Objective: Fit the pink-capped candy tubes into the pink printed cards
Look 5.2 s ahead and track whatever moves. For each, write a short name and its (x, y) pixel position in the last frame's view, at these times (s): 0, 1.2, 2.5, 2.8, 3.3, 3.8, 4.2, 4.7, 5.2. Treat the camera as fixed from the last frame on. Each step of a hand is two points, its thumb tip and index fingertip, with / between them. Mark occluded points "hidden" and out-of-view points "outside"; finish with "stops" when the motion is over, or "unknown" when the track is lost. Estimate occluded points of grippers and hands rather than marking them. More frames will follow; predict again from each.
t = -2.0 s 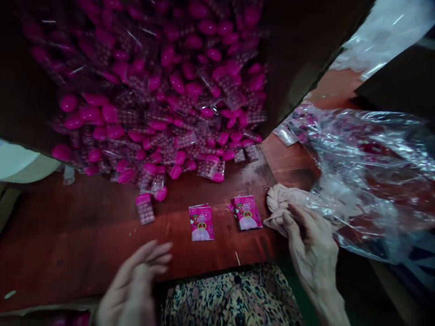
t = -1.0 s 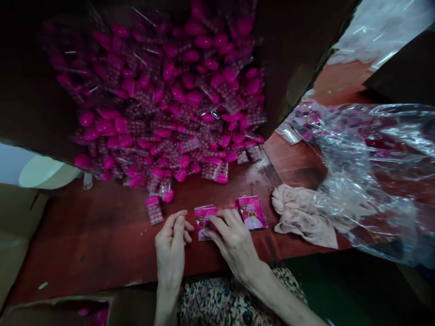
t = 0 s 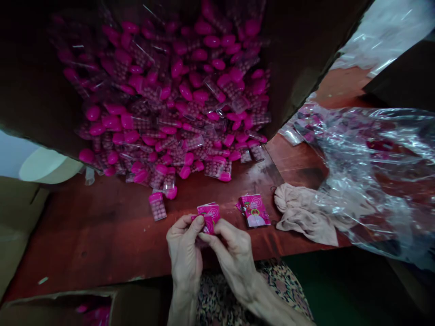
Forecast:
pink printed card sleeve: (207, 223) (161, 218) (152, 206) (157, 203) (163, 195) (166, 194) (168, 192) (174, 194) (175, 197)
pink-capped candy tube: (158, 206) (158, 206) (174, 217) (177, 216) (184, 209) (183, 212) (183, 213) (182, 212) (180, 215)
left hand: (204, 215)/(198, 220) (146, 217)/(148, 215) (137, 204)/(136, 201) (138, 201)/(141, 201) (156, 199)/(152, 194) (164, 200)/(162, 189) (163, 200)/(169, 194) (172, 207)/(181, 203) (173, 206)/(184, 206)
right hand: (205, 229)/(205, 242) (167, 216)/(161, 219) (168, 229)/(171, 212) (173, 227)/(172, 211) (187, 218)/(183, 197) (185, 224)/(180, 200) (182, 222)/(178, 203) (177, 227)/(174, 218) (178, 224)/(174, 216)

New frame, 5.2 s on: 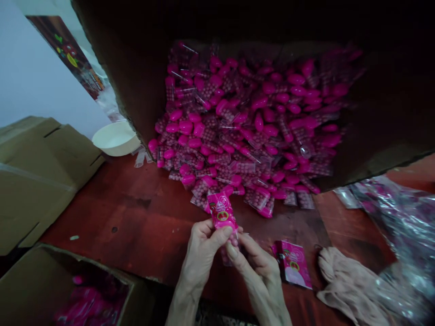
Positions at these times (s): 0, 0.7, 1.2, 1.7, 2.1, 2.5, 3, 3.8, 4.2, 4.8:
pink printed card sleeve: (222, 213) (222, 215) (226, 214) (232, 221) (230, 224) (229, 223) (222, 223) (212, 227) (218, 230) (221, 235)
pink-capped candy tube: (228, 235) (228, 235) (232, 233) (235, 238) (233, 246) (231, 248) (233, 245) (223, 247) (226, 249) (227, 249)
left hand: (231, 225)/(238, 228) (230, 227)/(227, 221) (229, 225)/(236, 222) (232, 227)/(235, 228) (229, 230)/(232, 231) (227, 230)/(234, 235) (221, 233)/(231, 234) (209, 227)/(218, 221) (215, 227)/(227, 222) (219, 234)/(229, 225)
right hand: (229, 245)/(223, 233) (231, 247)/(239, 225) (236, 246)/(239, 226) (237, 244)/(242, 234) (228, 257)/(244, 238) (228, 260)/(240, 237) (234, 262)/(238, 237) (227, 264)/(228, 241) (227, 261)/(234, 244) (227, 260)/(234, 250)

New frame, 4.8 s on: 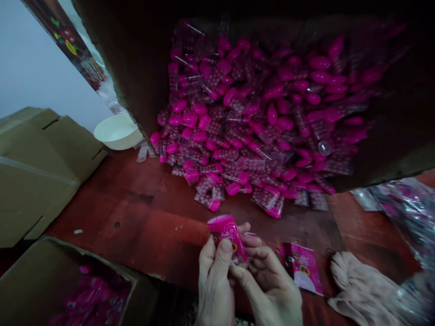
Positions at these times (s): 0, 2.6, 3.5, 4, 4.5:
pink printed card sleeve: (252, 249) (252, 249) (251, 252) (263, 262) (257, 260)
left hand: (225, 237)/(236, 226) (404, 315)/outside (239, 239)/(237, 242) (264, 252)/(254, 243) (265, 256)/(252, 250)
right hand: (234, 265)/(241, 254) (410, 325)/(387, 297) (257, 255)/(247, 255) (260, 270)/(263, 254) (263, 267)/(255, 286)

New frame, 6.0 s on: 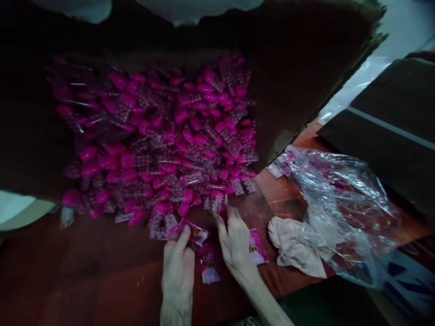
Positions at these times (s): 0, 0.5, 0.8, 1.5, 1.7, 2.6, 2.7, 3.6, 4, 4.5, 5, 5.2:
pink printed card sleeve: (191, 233) (186, 224) (205, 221) (215, 223) (213, 221) (221, 218) (221, 217) (232, 225) (226, 214) stops
pink-capped candy tube: (215, 202) (224, 216) (224, 239) (235, 245) (236, 240) (229, 240) (230, 239) (239, 248) (235, 236) (235, 236) (242, 236) (241, 237)
left hand: (191, 223)/(189, 220) (178, 219)/(176, 217) (192, 212)/(201, 210) (206, 211)/(210, 215) (203, 210)/(212, 211) (230, 222)/(212, 208) (232, 224)/(216, 210) (245, 241)/(245, 229) (234, 223)/(238, 225) (229, 225)/(239, 222) (239, 227)/(242, 224) (239, 229)/(239, 225)
right hand: (218, 212)/(219, 207) (217, 225)/(220, 213) (220, 254)/(220, 228) (234, 262)/(226, 243) (235, 255)/(229, 233) (232, 253)/(231, 227) (230, 254)/(230, 226) (244, 273)/(237, 242) (240, 247)/(231, 238) (243, 243)/(233, 243) (248, 242)/(238, 245) (248, 245)/(238, 243)

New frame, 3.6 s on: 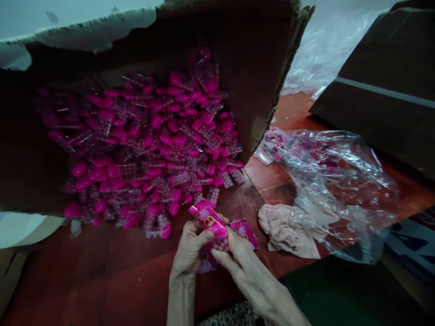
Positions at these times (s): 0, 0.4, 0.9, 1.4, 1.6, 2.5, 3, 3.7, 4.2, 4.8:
pink printed card sleeve: (207, 217) (204, 208) (198, 210) (204, 210) (203, 211) (209, 210) (207, 209) (198, 216) (201, 215) (204, 214)
pink-capped candy tube: (220, 237) (216, 227) (215, 227) (220, 226) (219, 227) (220, 230) (217, 229) (213, 233) (214, 232) (217, 230)
left hand: (215, 230)/(221, 219) (209, 215)/(216, 217) (202, 218)/(215, 214) (214, 218)/(219, 215) (213, 220)/(216, 216) (216, 225)/(222, 221) (208, 220)/(218, 212) (204, 222)/(215, 217) (207, 225)/(218, 217) (210, 228)/(218, 220)
right hand: (222, 260)/(218, 232) (219, 237)/(212, 230) (220, 232)/(214, 234) (225, 231)/(218, 235) (225, 234)/(217, 234) (224, 234)/(215, 239) (224, 232)/(214, 240) (216, 241)/(210, 246) (218, 237)/(210, 242) (219, 235)/(212, 244)

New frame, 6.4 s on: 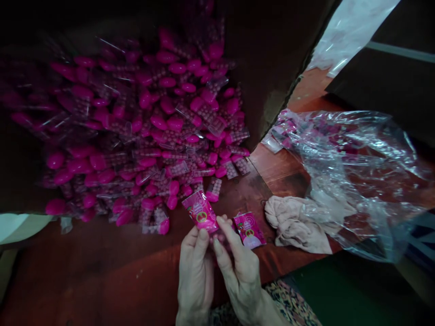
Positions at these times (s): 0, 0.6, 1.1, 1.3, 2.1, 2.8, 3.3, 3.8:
pink printed card sleeve: (200, 213) (207, 213) (210, 210) (208, 211) (212, 208) (208, 214) (201, 214) (202, 222)
left hand: (208, 226)/(213, 221) (212, 231)/(218, 229) (204, 232)/(201, 225) (207, 238)/(203, 231) (208, 229)/(215, 232) (211, 236)/(219, 240) (205, 225)/(209, 225) (207, 235)/(213, 229)
right hand: (219, 242)/(219, 217) (224, 240)/(224, 220) (229, 230)/(223, 218) (228, 235)/(223, 219) (224, 235)/(224, 215) (226, 239)/(226, 218) (220, 234)/(214, 225) (216, 244)/(211, 253)

